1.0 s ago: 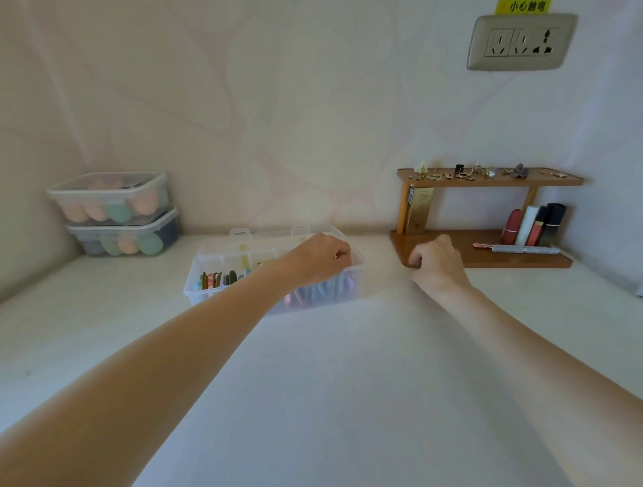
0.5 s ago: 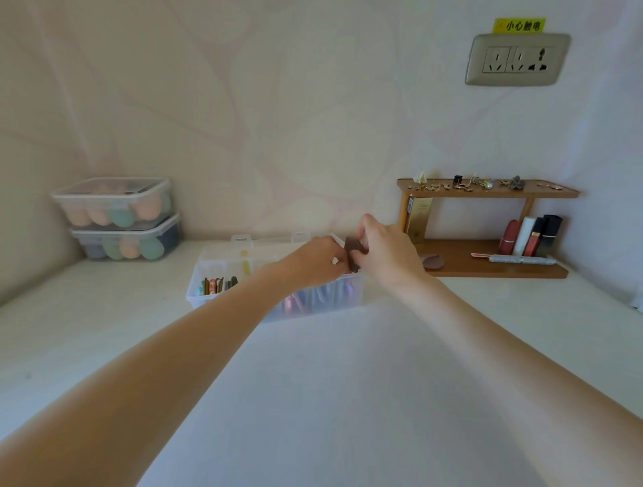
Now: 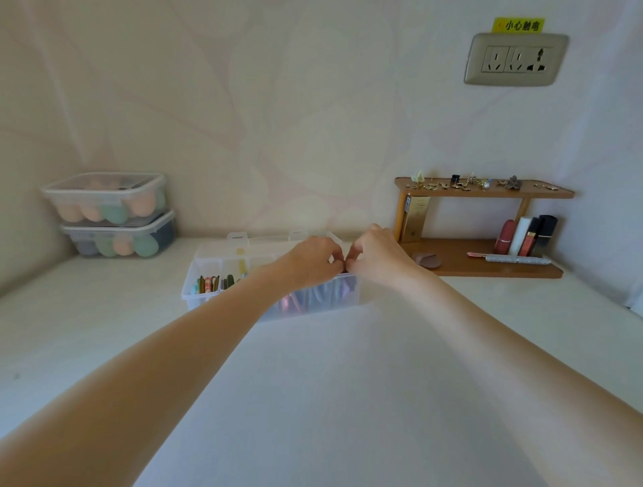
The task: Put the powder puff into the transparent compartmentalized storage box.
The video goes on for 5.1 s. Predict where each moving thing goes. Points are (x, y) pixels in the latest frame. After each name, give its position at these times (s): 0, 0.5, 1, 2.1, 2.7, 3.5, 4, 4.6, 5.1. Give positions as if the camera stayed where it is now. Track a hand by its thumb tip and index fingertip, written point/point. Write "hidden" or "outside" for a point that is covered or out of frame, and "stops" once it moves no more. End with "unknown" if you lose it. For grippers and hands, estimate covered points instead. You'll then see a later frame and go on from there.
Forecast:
pinkish-brown powder puff: (429, 261) (429, 261) hidden (383, 228) (296, 262) (299, 265) (298, 260) (302, 262) (293, 266)
left hand: (335, 257)/(339, 264) (335, 253)/(332, 264) (333, 257)/(349, 252) (305, 235)/(318, 245) (282, 273)/(293, 285) (289, 271)/(285, 268) (293, 274)/(284, 265) (282, 275)/(274, 269) (287, 274)/(283, 278)
right hand: (346, 261)/(349, 265) (345, 259)/(350, 260) (408, 260)/(398, 253) (383, 225)/(379, 221) (300, 250)/(298, 242) (293, 270)/(289, 259) (299, 264)/(293, 257) (298, 264)/(289, 259) (298, 273)/(301, 278)

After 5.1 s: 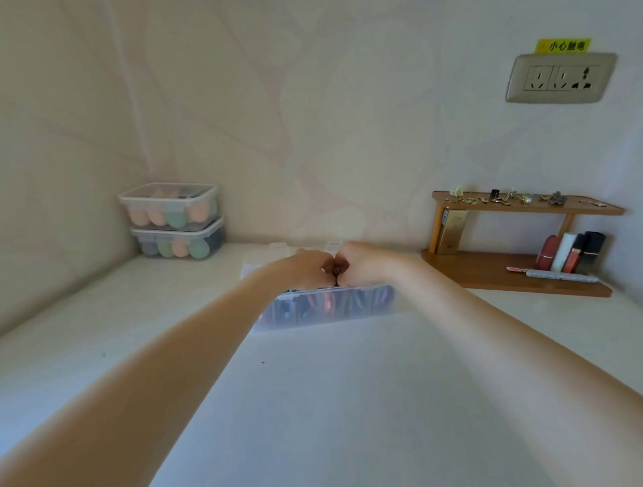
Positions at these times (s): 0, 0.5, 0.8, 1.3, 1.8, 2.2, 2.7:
transparent compartment box with yellow handle: (320, 297) (320, 297) (320, 297) (320, 297) (320, 283) (318, 289) (321, 292)
left hand: (331, 279)/(326, 282) (327, 272)/(321, 278) (319, 253)/(326, 260) (253, 247)/(262, 242) (235, 199)/(245, 210) (268, 267)/(275, 274) (281, 292)/(275, 268)
right hand: (342, 279)/(346, 283) (340, 280)/(348, 284) (331, 268)/(328, 264) (380, 232)/(375, 238) (369, 220)/(383, 221) (364, 255)/(373, 272) (374, 280)/(364, 273)

